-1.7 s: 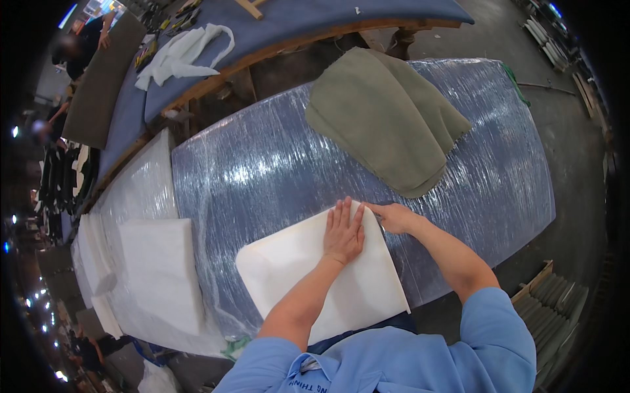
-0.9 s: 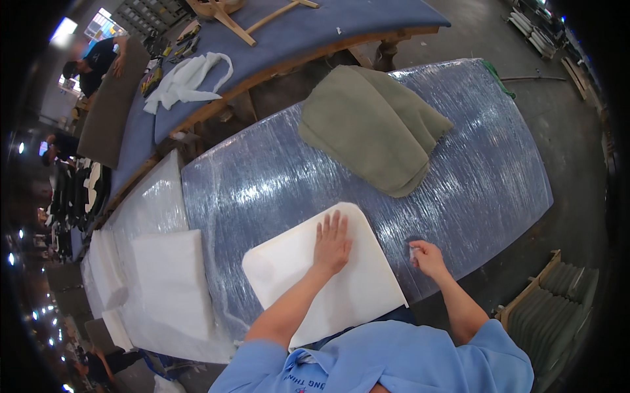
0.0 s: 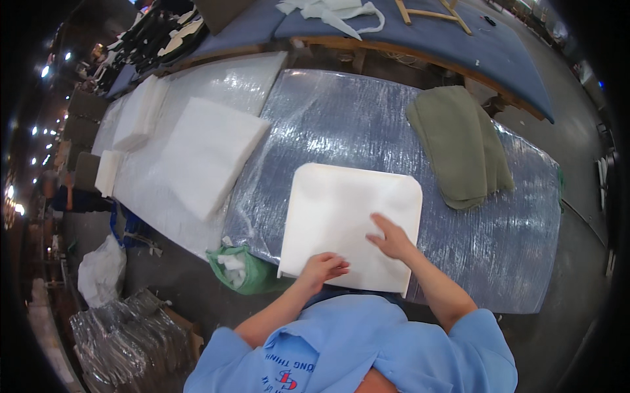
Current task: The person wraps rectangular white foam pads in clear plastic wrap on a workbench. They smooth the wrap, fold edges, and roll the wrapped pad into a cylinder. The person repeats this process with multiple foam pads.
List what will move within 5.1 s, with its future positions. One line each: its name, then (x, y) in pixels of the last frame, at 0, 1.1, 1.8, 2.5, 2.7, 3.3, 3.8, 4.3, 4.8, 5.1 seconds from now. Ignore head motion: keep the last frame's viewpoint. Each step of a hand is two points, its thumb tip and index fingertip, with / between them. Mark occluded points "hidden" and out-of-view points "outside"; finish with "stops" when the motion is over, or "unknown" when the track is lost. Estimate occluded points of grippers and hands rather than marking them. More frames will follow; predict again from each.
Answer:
thin white batting sheet: (215, 155) (215, 155) (215, 155) (203, 154) (215, 147) (146, 211) (212, 311) (216, 316) (239, 295) (337, 306)
left hand: (341, 257)/(344, 259) (250, 274)/(251, 271) (200, 212)/(203, 216) (147, 148)/(151, 149) (134, 127)/(135, 120) (140, 270)/(134, 264) (206, 350)/(197, 346) (208, 363)/(211, 357) (206, 330)/(214, 314) (251, 334)/(254, 323)
right hand: (368, 236)/(372, 213) (373, 263)/(380, 250) (354, 281)/(364, 272) (370, 325)/(375, 325) (375, 328)/(378, 326) (224, 280)/(217, 260) (210, 329)/(202, 319) (148, 345)/(141, 322) (224, 387)/(203, 341) (369, 361)/(374, 342)

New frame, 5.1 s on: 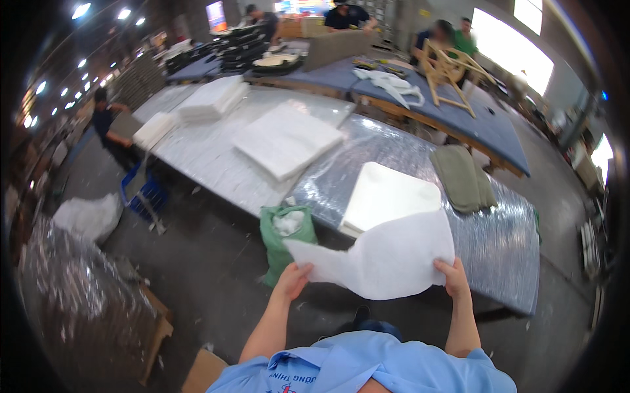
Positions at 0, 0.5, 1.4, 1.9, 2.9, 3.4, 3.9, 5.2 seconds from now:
thin white batting sheet: (386, 255) (387, 229) (391, 206) (389, 213) stops
left hand: (311, 262)/(315, 255) (335, 193)/(336, 191) (372, 143)/(370, 146) (351, 171)/(351, 177) (344, 211)/(340, 214) (349, 204)/(336, 210) (343, 198)/(337, 205) (348, 172)/(348, 183)
right hand: (434, 263)/(432, 252) (458, 231)/(455, 230) (442, 181)/(442, 184) (441, 213)/(440, 216) (433, 241)/(432, 245) (435, 235)/(434, 245) (437, 236)/(435, 246) (441, 209)/(440, 218)

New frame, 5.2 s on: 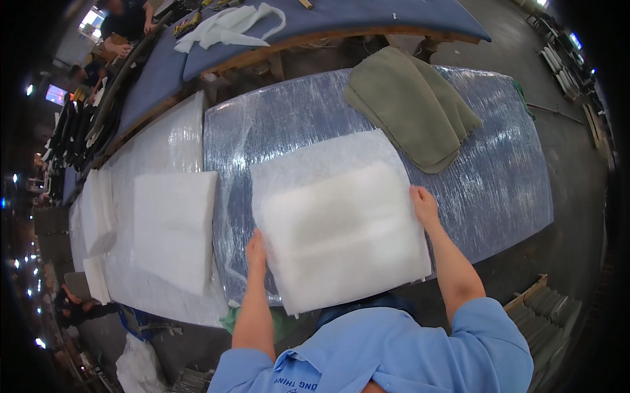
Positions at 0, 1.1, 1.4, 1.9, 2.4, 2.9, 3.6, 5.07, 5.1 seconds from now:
left hand: (256, 227)/(267, 233) (245, 183)/(248, 190) (257, 198)/(265, 209) (254, 201)/(256, 211) (261, 221)/(261, 233) (264, 237)/(266, 243) (276, 268)/(274, 272) (285, 292)/(285, 293) (286, 293)/(288, 295)
right hand: (410, 187)/(412, 195) (391, 145)/(397, 152) (399, 156)/(397, 172) (406, 163)/(409, 176) (415, 178)/(416, 186) (415, 194)/(418, 202) (415, 227)/(422, 232) (419, 259)/(421, 257) (419, 261)/(420, 258)

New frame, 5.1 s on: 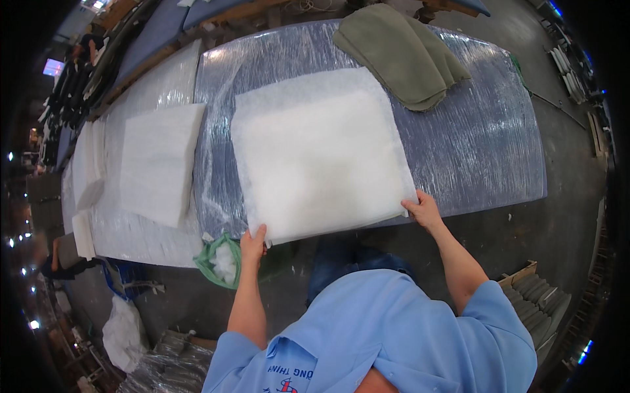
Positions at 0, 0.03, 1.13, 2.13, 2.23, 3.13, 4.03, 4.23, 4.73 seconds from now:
left hand: (260, 223)/(262, 226) (262, 225)/(264, 229) (319, 190)/(310, 165) (316, 210)/(308, 187) (314, 212)/(308, 189) (306, 186)/(295, 161) (249, 162)/(247, 174) (243, 160)/(245, 173) (241, 180)/(250, 189)
right hand: (405, 198)/(407, 197) (405, 200)/(407, 199) (369, 176)/(373, 148) (334, 210)/(332, 184) (337, 215)/(334, 189) (342, 164)/(344, 135) (400, 134)/(404, 141) (400, 135)/(403, 147) (402, 151)/(403, 164)

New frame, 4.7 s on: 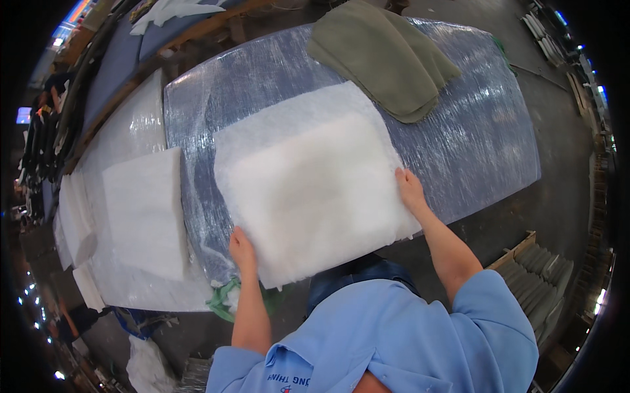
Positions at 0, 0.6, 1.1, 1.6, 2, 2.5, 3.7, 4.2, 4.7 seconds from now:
left hand: (236, 225)/(246, 231) (244, 236)/(253, 239) (352, 223)/(348, 199) (367, 231)/(368, 206) (383, 236)/(388, 206) (383, 239)/(389, 206) (389, 223)/(388, 194) (391, 228)/(398, 206) (373, 179)/(378, 154)
right hand: (396, 168)/(398, 180) (398, 177)/(399, 183) (380, 191)/(387, 182) (429, 178)/(427, 180) (399, 202)/(404, 198) (394, 212)/(404, 204) (425, 168)/(422, 161) (466, 135)/(463, 132) (403, 182)/(393, 180)

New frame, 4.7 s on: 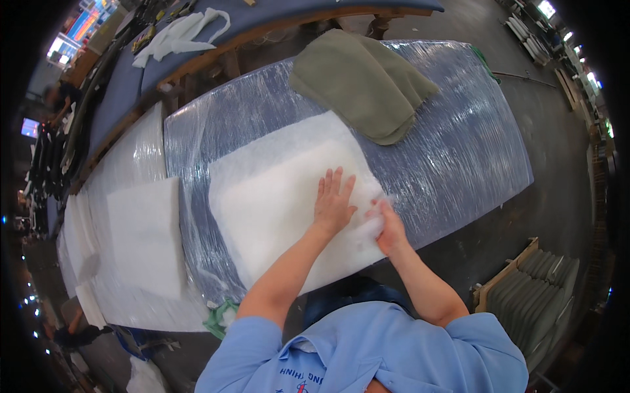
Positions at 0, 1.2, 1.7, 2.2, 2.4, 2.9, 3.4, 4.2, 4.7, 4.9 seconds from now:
thin white batting sheet: (295, 202) (298, 205) (258, 219) (234, 323) (253, 350) (231, 337) (260, 315) hidden hidden hidden
left hand: (351, 202)/(354, 177) (328, 229)/(329, 222) (297, 270)/(283, 251) (242, 345)/(225, 331) (270, 360)/(258, 354) (241, 340)/(232, 339) (275, 315)/(274, 311) (254, 319)/(257, 314) (184, 274)/(173, 269) (183, 264)/(177, 263)
right hand: (381, 201)/(372, 201) (367, 193)/(373, 183) (279, 238)/(272, 231) (268, 319)/(245, 314) (266, 343)/(259, 341) (247, 331)/(241, 322) (258, 328)/(255, 326) (278, 268)/(273, 249) (282, 258)/(281, 234) (285, 262)/(284, 237)

